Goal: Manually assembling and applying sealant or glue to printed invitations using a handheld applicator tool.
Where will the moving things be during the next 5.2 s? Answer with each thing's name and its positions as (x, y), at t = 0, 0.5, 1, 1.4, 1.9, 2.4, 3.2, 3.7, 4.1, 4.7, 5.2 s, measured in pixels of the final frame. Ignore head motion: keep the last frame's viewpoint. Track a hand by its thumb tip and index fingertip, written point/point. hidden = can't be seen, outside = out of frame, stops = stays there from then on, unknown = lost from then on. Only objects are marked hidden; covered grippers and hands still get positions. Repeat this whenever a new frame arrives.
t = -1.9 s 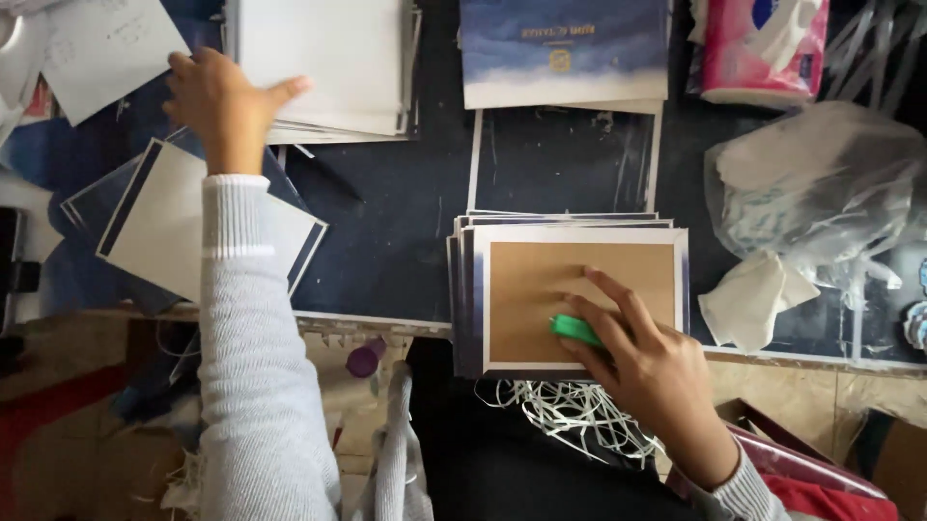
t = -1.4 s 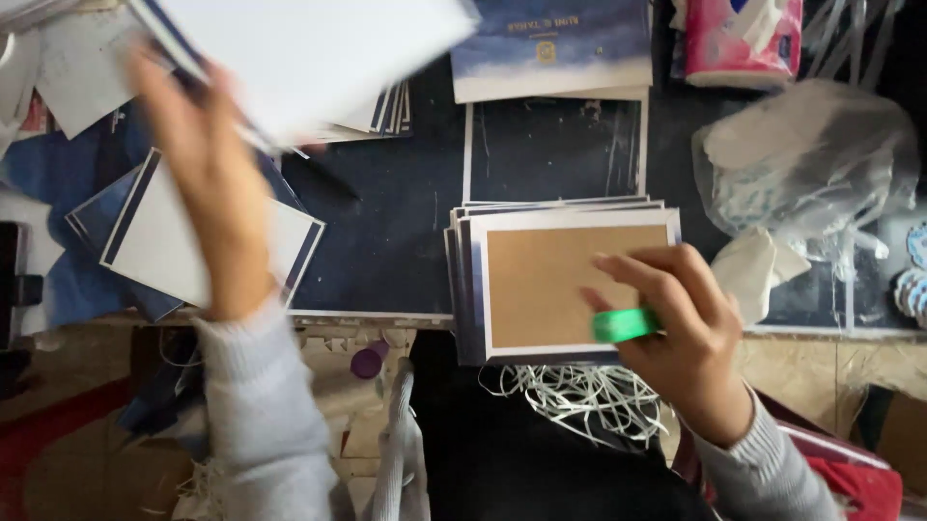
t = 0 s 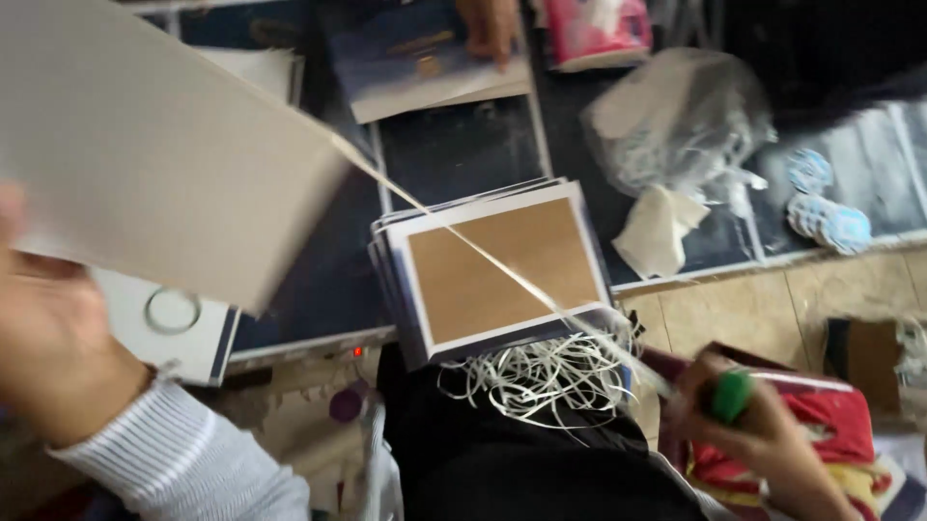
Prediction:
green handheld tool: (729, 395) (692, 357) (683, 303) (678, 271) (609, 257) (605, 253) (617, 252) (620, 250) (610, 248) (596, 240) (667, 254)
blue and white gatefold invitation: (159, 152) (433, 261) (480, 246) (503, 239) (504, 205) (500, 218) (465, 161) (461, 169) (494, 165) (471, 182) (518, 226)
left hand: (39, 218)/(30, 206) (496, 362)/(516, 341) (516, 303)/(518, 256) (410, 325)/(417, 305) (398, 318)/(377, 343) (393, 329)/(371, 360) (420, 261)/(404, 285) (425, 262)/(401, 288) (431, 278)/(404, 301) (429, 269)/(400, 299) (417, 278)/(394, 300)
right hand: (673, 422)/(680, 416) (647, 378)/(634, 290) unknown

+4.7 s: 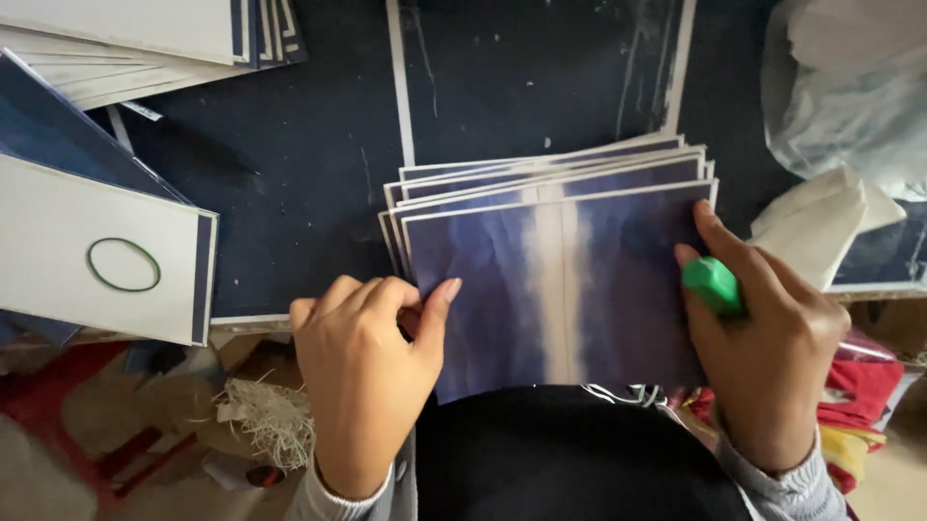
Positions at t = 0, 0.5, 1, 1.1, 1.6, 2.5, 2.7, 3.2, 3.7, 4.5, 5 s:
green handheld tool: (713, 285) (814, 330) (764, 304) (695, 363) (448, 379) (631, 346) (607, 299) (644, 273) (422, 285) outside (513, 313)
blue cover board with brown back: outside outside outside outside outside outside outside outside outside outside (497, 107)
blue and white gatefold invitation: (558, 292) (548, 290) (543, 279) (545, 280) (549, 284) (521, 324) (494, 322) (489, 305) (556, 270) (644, 314) (567, 314)
left hand: (455, 284)/(412, 327) (438, 275)/(404, 307) (445, 278)/(397, 329) (451, 283)/(401, 327) (472, 383)/(402, 355) outside/(573, 383) (461, 398)/(352, 382) (383, 343)/(357, 328) (418, 334)/(382, 302) (493, 376)/(480, 308) unknown
right hand: (684, 250)/(704, 212) (703, 325)/(714, 309) (724, 352)/(791, 290) (681, 347)/(683, 319) (462, 347)/(424, 347) (560, 404)/(660, 313) (510, 364)/(651, 293) (633, 350)/(706, 283) (467, 335)/(445, 282) outside (529, 341)/(514, 283)

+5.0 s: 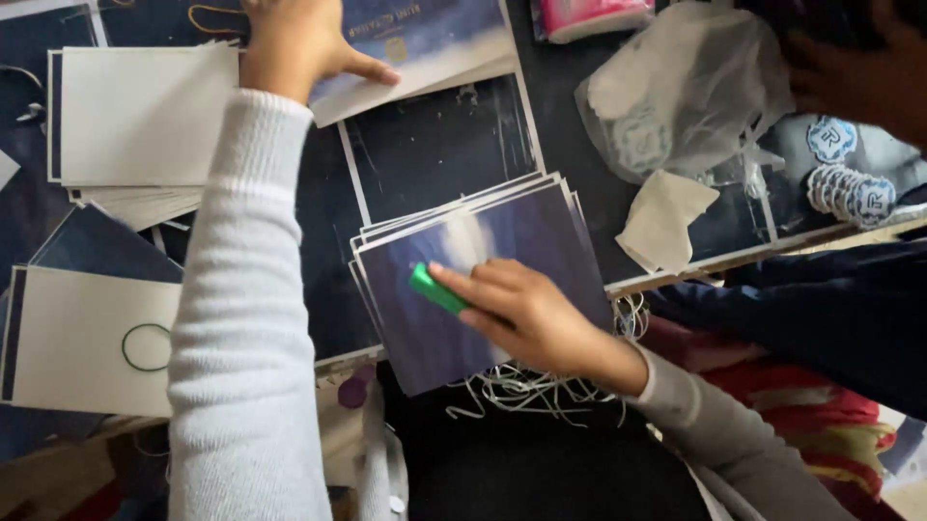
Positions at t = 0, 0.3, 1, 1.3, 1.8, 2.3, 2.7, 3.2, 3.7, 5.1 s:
green handheld tool: (442, 292) (463, 288) (486, 299) (488, 295) (545, 253) (403, 480) (659, 477) (668, 397) (653, 443) (615, 286)
blue cover board with brown back: (413, 177) (440, 213) (487, 275) stops
blue and white gatefold invitation: (145, 116) (145, 116) (145, 116) (162, 120) (84, 151) (462, 239) (554, 372) outside (272, 288) (485, 293)
white tape backing strip: hidden hidden hidden hidden hidden hidden (490, 500) (417, 305) (609, 483) hidden
right hand: (461, 315)/(435, 266) (486, 308)/(455, 262) (478, 316)/(480, 270) (474, 306)/(474, 270) (516, 237)/(531, 196) (411, 410)/(418, 383) outside/(538, 501) (616, 428)/(624, 421) outside/(571, 376) (589, 273)/(597, 226)

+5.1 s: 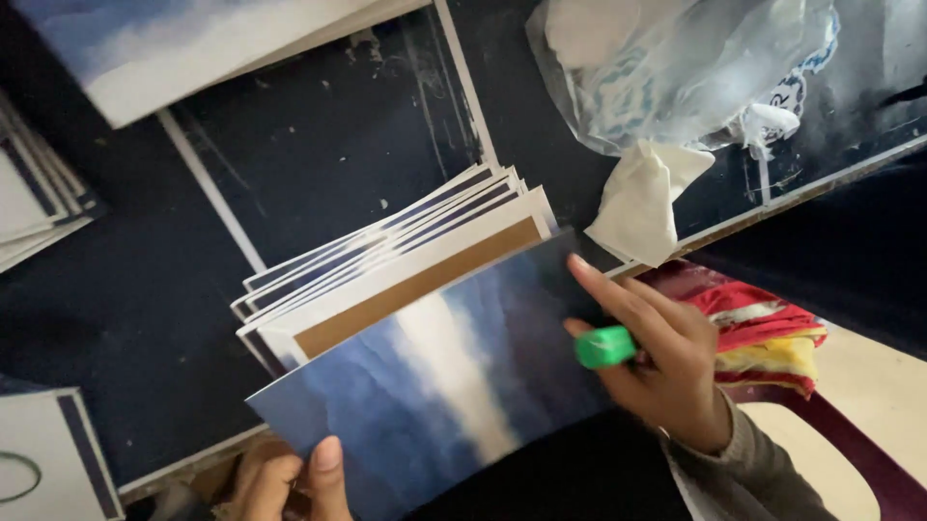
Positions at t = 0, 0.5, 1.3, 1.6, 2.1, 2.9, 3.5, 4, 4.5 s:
green handheld tool: (605, 347) (573, 306) (588, 286) (590, 282) (585, 281) (566, 266) (617, 273) (564, 337) hidden
blue and white gatefold invitation: (442, 384) (429, 344) (435, 338) (441, 339) (442, 332) (421, 337) (425, 319) (412, 311) (422, 329)
left hand: (329, 441)/(320, 490) (336, 405)/(316, 438) (331, 371)/(317, 413) (331, 377)/(312, 425) (333, 365)/(317, 415) (368, 393)/(295, 418) (369, 382)/(296, 422) (381, 380)/(298, 425) (371, 393)/(304, 438)
right hand: (570, 321)/(579, 265) (548, 288)/(547, 231) (557, 277)/(559, 232) (551, 266)/(555, 232) (556, 266)/(554, 227) (537, 286)/(567, 232) (569, 326)/(589, 325) (585, 319)/(578, 291) unknown

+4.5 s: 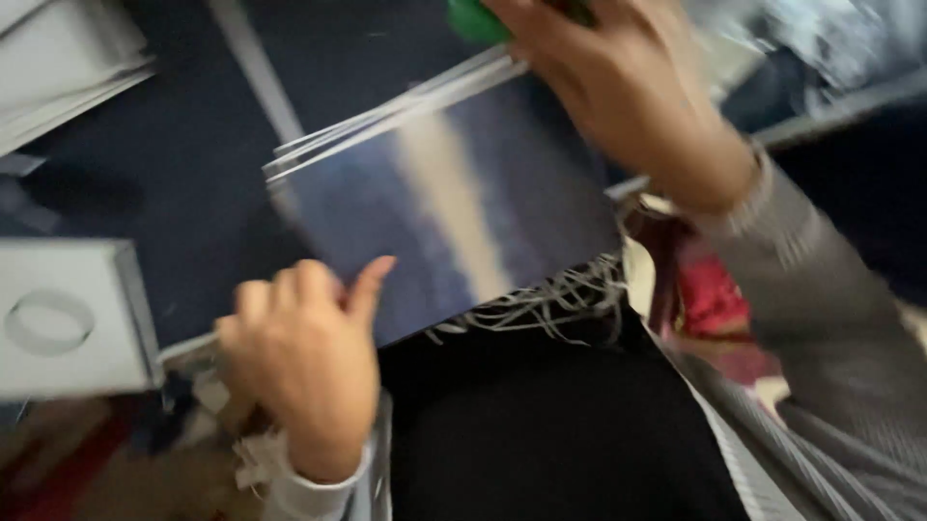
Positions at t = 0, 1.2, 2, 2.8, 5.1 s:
green handheld tool: hidden (518, 220) (307, 218) (824, 82) (882, 176)
blue cover board with brown back: outside outside outside outside (446, 131)
blue and white gatefold invitation: (449, 210) (447, 220) (456, 189) (509, 169) (533, 272)
left hand: (396, 268)/(330, 303) (360, 327)/(320, 295) (362, 312)/(302, 300) (417, 265)/(386, 230) (434, 186)/(445, 162)

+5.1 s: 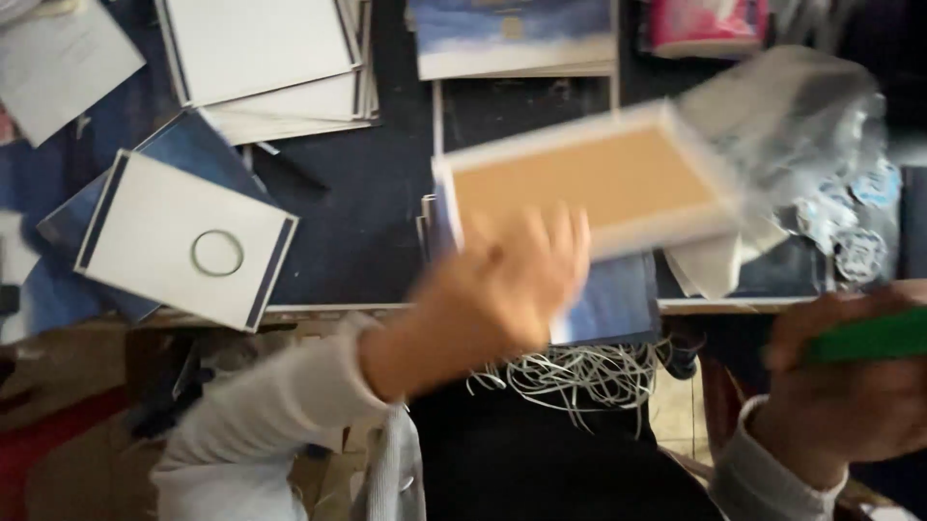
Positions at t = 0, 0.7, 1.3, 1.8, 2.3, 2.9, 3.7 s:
green handheld tool: (866, 339) (573, 295) (472, 322) (609, 387) (734, 443) (696, 415) hidden
blue cover board with brown back: (591, 195) (545, 253) (576, 222) stops
blue and white gatefold invitation: (261, 46) (234, 26) (440, 72) (641, 266) (303, 152) (380, 198) hidden
white tape backing strip: hidden hidden hidden hidden (566, 316) (659, 391) hidden
left hand: (558, 233)/(576, 217) (162, 43)/(156, 67) (355, 218)/(368, 241) (555, 292)/(569, 329) (146, 203)/(150, 165) (366, 327)/(394, 339) (548, 309)/(560, 255)
right hand: (865, 285)/(867, 304) (558, 304)/(558, 259) (477, 275)/(489, 231) (624, 404)/(555, 357) (663, 462)/(671, 441) (688, 447)/(648, 403) unknown

